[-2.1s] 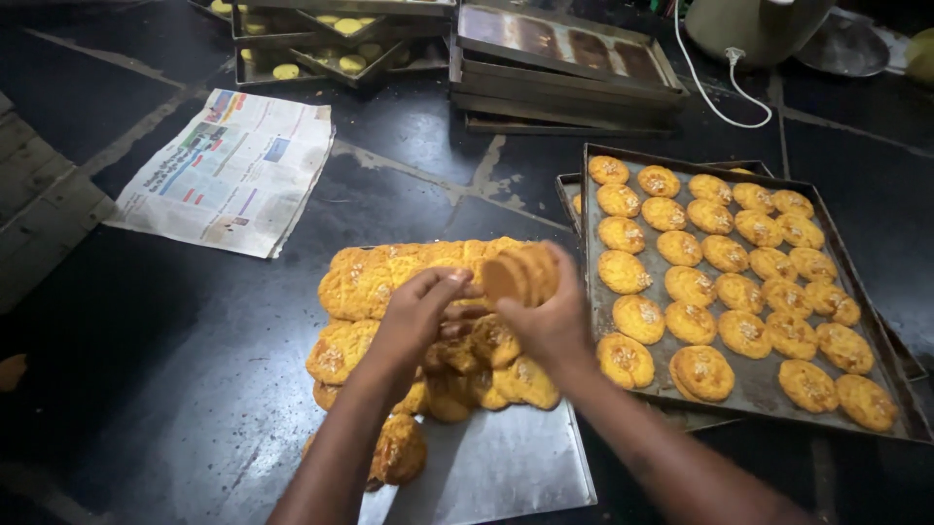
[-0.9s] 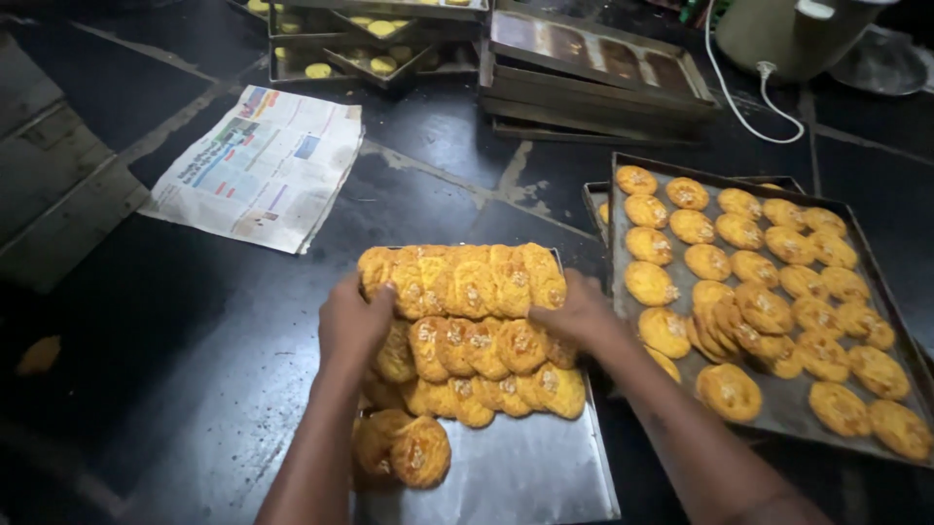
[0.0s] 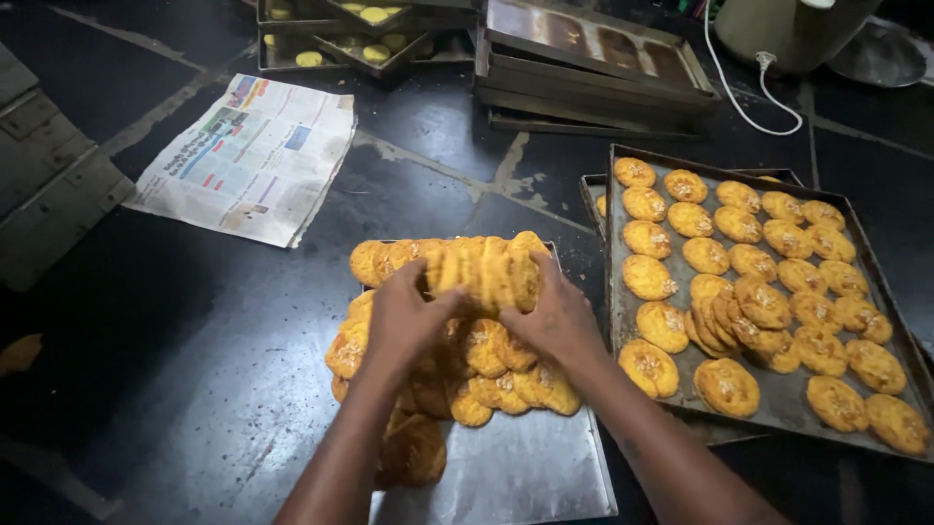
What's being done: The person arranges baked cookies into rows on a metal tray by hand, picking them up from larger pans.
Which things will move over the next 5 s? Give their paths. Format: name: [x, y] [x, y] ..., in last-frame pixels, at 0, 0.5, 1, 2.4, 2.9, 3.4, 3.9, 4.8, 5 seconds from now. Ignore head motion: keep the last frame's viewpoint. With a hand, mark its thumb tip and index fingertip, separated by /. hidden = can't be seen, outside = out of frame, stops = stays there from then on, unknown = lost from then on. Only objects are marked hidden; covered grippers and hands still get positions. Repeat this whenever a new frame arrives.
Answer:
stack of golden cookies: [483, 273] [511, 277] [551, 264] [696, 260] stops
row of golden cookies: [416, 255] [416, 255] [416, 255] [443, 249] [427, 246] [388, 251] [400, 246] [403, 245] [414, 250]
left hand: [461, 290]/[435, 264] [487, 280]/[470, 263] [511, 280]/[505, 270] [368, 268]/[359, 242] [374, 261]/[364, 230] [356, 271]/[321, 229] [396, 280]/[338, 215] stops
right hand: [506, 314]/[538, 253] [483, 303]/[559, 247] [513, 285]/[585, 215] [520, 284]/[539, 253] [503, 271]/[520, 235] [445, 281]/[460, 250] [445, 286]/[476, 225] [427, 284]/[489, 216] [452, 296]/[507, 228]

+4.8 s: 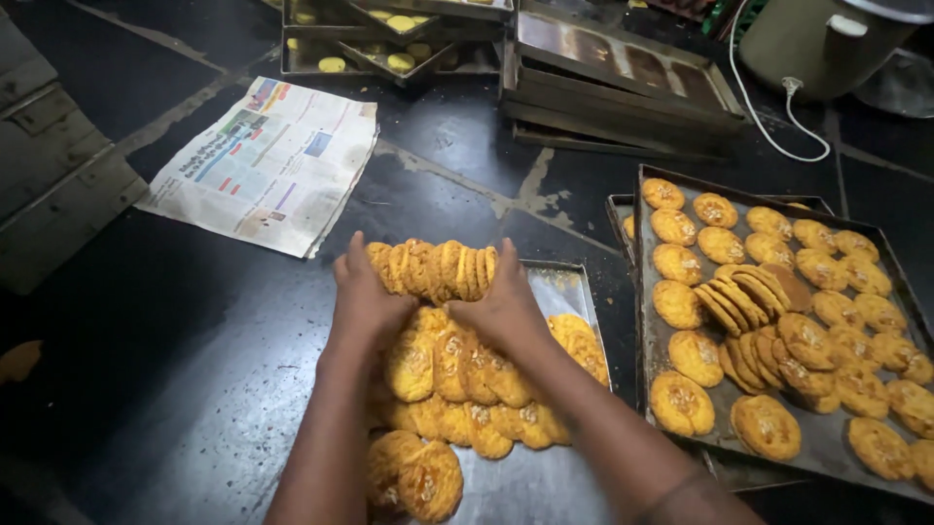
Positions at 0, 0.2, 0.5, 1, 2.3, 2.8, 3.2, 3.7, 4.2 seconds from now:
stack of golden cookies: [743, 298] [743, 298] [743, 298] [743, 301] [556, 281] [554, 282] [565, 288] stops
row of golden cookies: [432, 270] [441, 275] [439, 280] [437, 286] [440, 280] [439, 280] [458, 285] stops
brown-bottomed cookie: [790, 287] [790, 287] [790, 287] [790, 287] [790, 287] [790, 287] [790, 287] [790, 287] [778, 268]
left hand: [413, 302]/[350, 232] [410, 301]/[355, 229] [416, 302]/[341, 225] [517, 314]/[503, 243] [504, 314]/[505, 246] [512, 309]/[506, 246] [524, 299]/[513, 233] [551, 310]/[542, 232] [457, 303]/[437, 273]
right hand: [448, 308]/[514, 238] [474, 320]/[531, 251] [551, 307]/[580, 226] [725, 345]/[756, 265] [539, 307]/[588, 265] [569, 322]/[587, 259] [780, 297]/[775, 271] [784, 392]/[779, 316] [793, 255]/[788, 260]

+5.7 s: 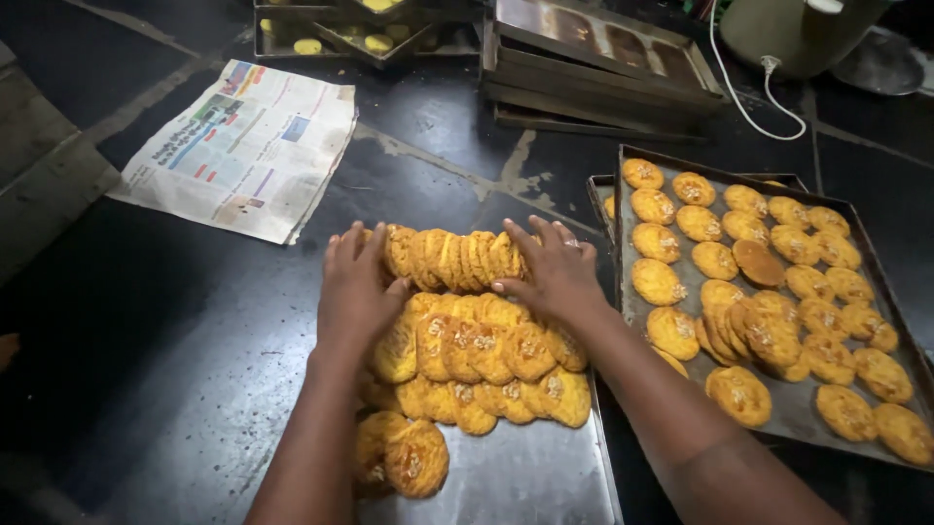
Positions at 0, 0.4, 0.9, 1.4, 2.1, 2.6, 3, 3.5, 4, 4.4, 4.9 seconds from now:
stack of golden cookies: [493, 258] [540, 276] stops
row of golden cookies: [416, 255] [420, 274] stops
stack of golden cookies: [474, 349] [474, 349] [454, 363] [469, 352] [483, 358] [500, 356] [495, 347] [500, 346] [489, 351] [475, 339] [491, 341]
left hand: [405, 284]/[378, 223] [360, 309]/[321, 299] [362, 372]/[322, 346] [392, 362]/[351, 315] [452, 370]/[445, 332] [479, 372]/[476, 313] [476, 366]/[482, 302] [400, 304]/[377, 271] [413, 359]/[353, 319] [449, 360]/[448, 326] [464, 308]/[471, 317]
right hand: [493, 290]/[507, 222] [569, 320]/[580, 291] [551, 376]/[543, 315] [554, 385]/[546, 315] [489, 406]/[488, 315] [493, 404]/[494, 324] [484, 392]/[486, 308] [473, 388]/[488, 314] [469, 392]/[482, 314] [457, 381]/[485, 298] [505, 328]/[492, 296]

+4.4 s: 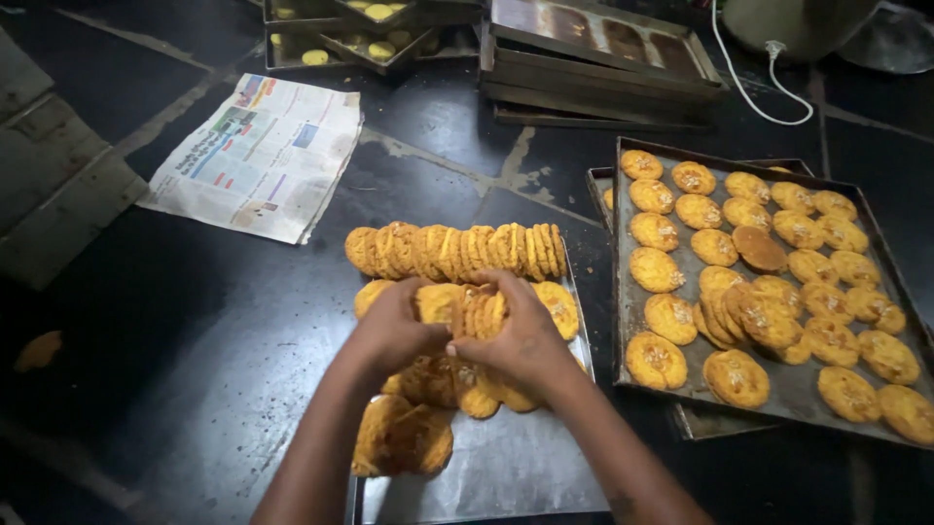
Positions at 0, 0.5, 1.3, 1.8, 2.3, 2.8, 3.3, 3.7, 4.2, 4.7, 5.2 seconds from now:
stack of golden cookies: [470, 312] [483, 313] [519, 294] [585, 279] [578, 284] [573, 285] [545, 290] [529, 295] [503, 302] [490, 304] [495, 293]
row of golden cookies: [382, 300] [382, 300] [382, 300] [459, 309] [472, 313] [484, 310] [460, 308] [445, 307] [433, 305] [422, 303] [422, 298]
left hand: [448, 335]/[448, 305] [459, 284]/[468, 294] [463, 273]/[488, 292] [378, 306]/[358, 305] [409, 311]/[410, 297] [469, 326]/[441, 297] [443, 313]/[414, 286] [421, 311]/[396, 285] [424, 341]/[366, 290] [414, 328]/[356, 267] [441, 340]/[361, 265]
right hand: [455, 352]/[480, 275] [497, 301]/[487, 275] [502, 329]/[544, 271] [558, 304]/[621, 270] [551, 309]/[613, 272] [550, 317]/[608, 275] [519, 317]/[581, 287] [503, 320]/[565, 275] [468, 343]/[538, 258] [466, 335]/[523, 261] [468, 329]/[526, 256]

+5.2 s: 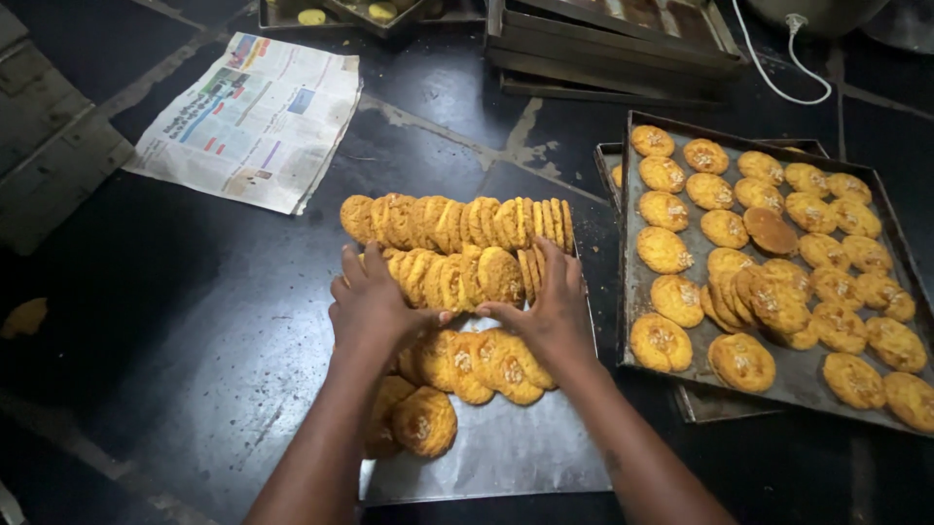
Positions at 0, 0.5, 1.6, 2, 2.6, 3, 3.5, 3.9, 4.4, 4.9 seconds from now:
stack of golden cookies: [508, 276] [508, 275] [520, 267] [535, 272] [543, 275] stops
row of golden cookies: [430, 279] [425, 279] [391, 276] [413, 286] stops
small bunch of golden cookies: [517, 365] [517, 365] [517, 365] [517, 365] [529, 365] [556, 324] [578, 267] [567, 276] [562, 275] [558, 270]
left hand: [448, 322]/[367, 242] [436, 288]/[338, 223] [494, 305]/[481, 227] [518, 315]/[505, 233] [527, 324]/[549, 259] [524, 307]/[549, 273] [520, 319]/[550, 267] [527, 323]/[542, 255] [535, 327]/[546, 252] [538, 315]/[539, 248]
right hand: [476, 312]/[538, 238] [484, 316]/[539, 234] [522, 288]/[544, 258] [533, 290]/[544, 261] [505, 410]/[542, 320] [542, 341]/[554, 310] [568, 281]/[596, 232] [557, 303]/[579, 244] [580, 290]/[582, 257] [562, 293]/[574, 252]

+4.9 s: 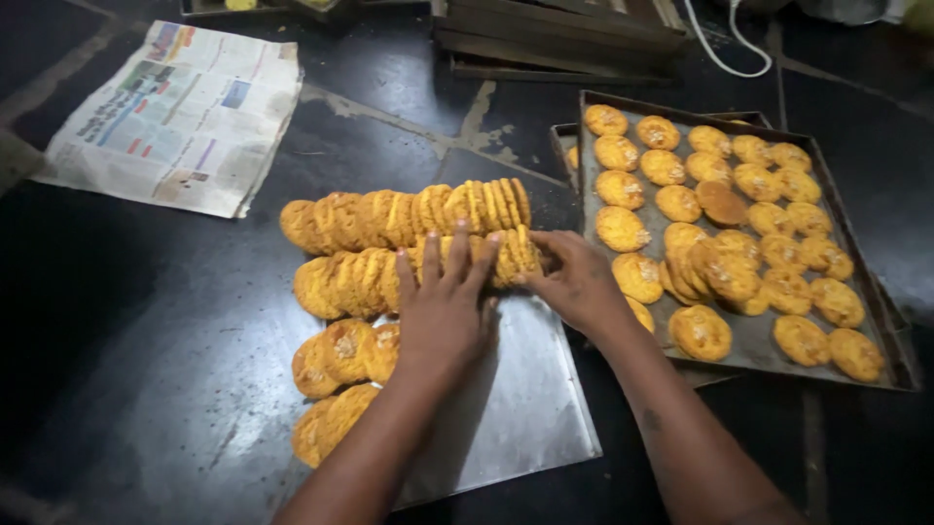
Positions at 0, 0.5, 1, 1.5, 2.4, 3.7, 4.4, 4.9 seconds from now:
stack of golden cookies: [712, 270] [712, 263] [692, 266] [673, 239] [466, 261] [308, 227] [325, 220] [331, 221]
left hand: [496, 302]/[493, 233] [505, 304]/[495, 230] [501, 291]/[501, 241] [511, 272]/[510, 247] [429, 247]/[437, 263] [310, 238]/[276, 224] [314, 224]/[286, 201] [329, 228]/[296, 217]
right hand: [521, 278]/[532, 235] [697, 314]/[697, 228] [673, 314]/[688, 245] [652, 287]/[660, 214] [463, 304]/[469, 218] [332, 269]/[326, 177] [358, 250]/[351, 185] [365, 267]/[351, 187]

